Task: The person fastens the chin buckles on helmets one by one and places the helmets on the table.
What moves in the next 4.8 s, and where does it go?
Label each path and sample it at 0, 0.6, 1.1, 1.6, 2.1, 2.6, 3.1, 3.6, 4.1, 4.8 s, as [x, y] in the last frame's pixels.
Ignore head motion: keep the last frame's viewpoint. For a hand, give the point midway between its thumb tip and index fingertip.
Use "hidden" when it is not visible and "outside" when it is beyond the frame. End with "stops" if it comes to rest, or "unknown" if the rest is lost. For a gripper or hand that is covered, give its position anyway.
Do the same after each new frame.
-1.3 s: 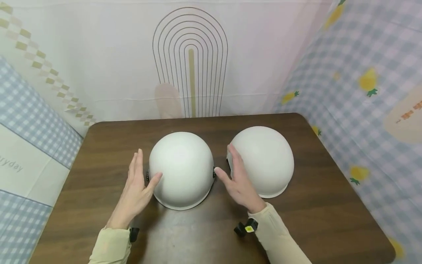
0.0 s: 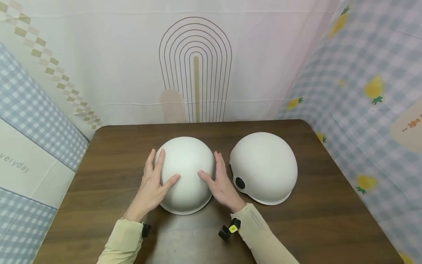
right hand: [210, 160] [207, 161] [205, 161] [205, 161] [206, 162] [205, 161] [205, 161] [202, 158] [199, 156] [194, 151]

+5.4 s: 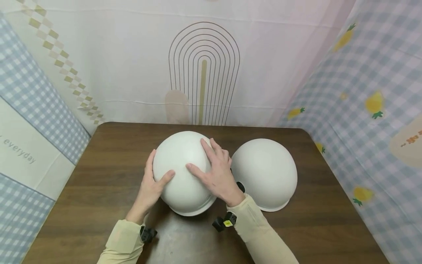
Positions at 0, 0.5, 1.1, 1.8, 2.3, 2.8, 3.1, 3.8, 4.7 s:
left hand: [166, 160] [160, 161] [158, 162] [160, 165] [158, 166] [159, 168] [171, 157] [175, 156] unknown

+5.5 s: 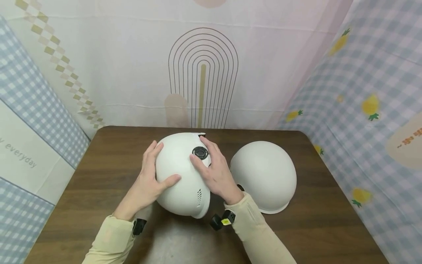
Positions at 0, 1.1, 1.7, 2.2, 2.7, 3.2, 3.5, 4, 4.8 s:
left hand: [173, 159] [174, 163] [182, 164] [189, 165] [184, 163] [176, 160] [172, 159] [165, 160] [153, 166]
right hand: [197, 145] [184, 149] [180, 149] [184, 148] [201, 164] [197, 179] [197, 178] unknown

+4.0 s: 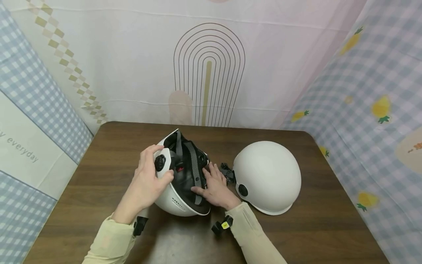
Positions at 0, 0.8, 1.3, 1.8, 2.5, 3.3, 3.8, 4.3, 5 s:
white helmet with chin strap: [183, 175] [181, 176] [180, 178] [178, 178] [176, 179] [178, 179] [178, 177] [176, 180] [169, 179]
left hand: [168, 159] [157, 164] [150, 168] [149, 170] [146, 173] [158, 168] [166, 170] [162, 173] [161, 175]

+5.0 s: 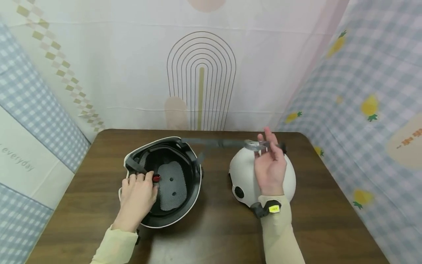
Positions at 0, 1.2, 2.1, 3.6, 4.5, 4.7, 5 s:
white helmet with chin strap: [163, 182] [175, 181] stops
left hand: [156, 178] [158, 169] [163, 170] [173, 173] stops
right hand: [271, 136] [221, 149] [182, 163] [181, 166] [180, 172] stops

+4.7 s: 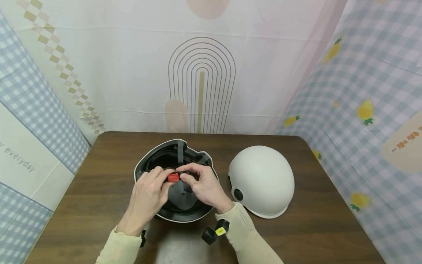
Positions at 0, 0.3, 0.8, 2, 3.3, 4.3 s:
left hand: [175, 175] [175, 175] [169, 179] [142, 162] [143, 163] [143, 170]
right hand: [180, 174] [180, 172] [180, 174] [151, 202] [153, 196] [154, 191]

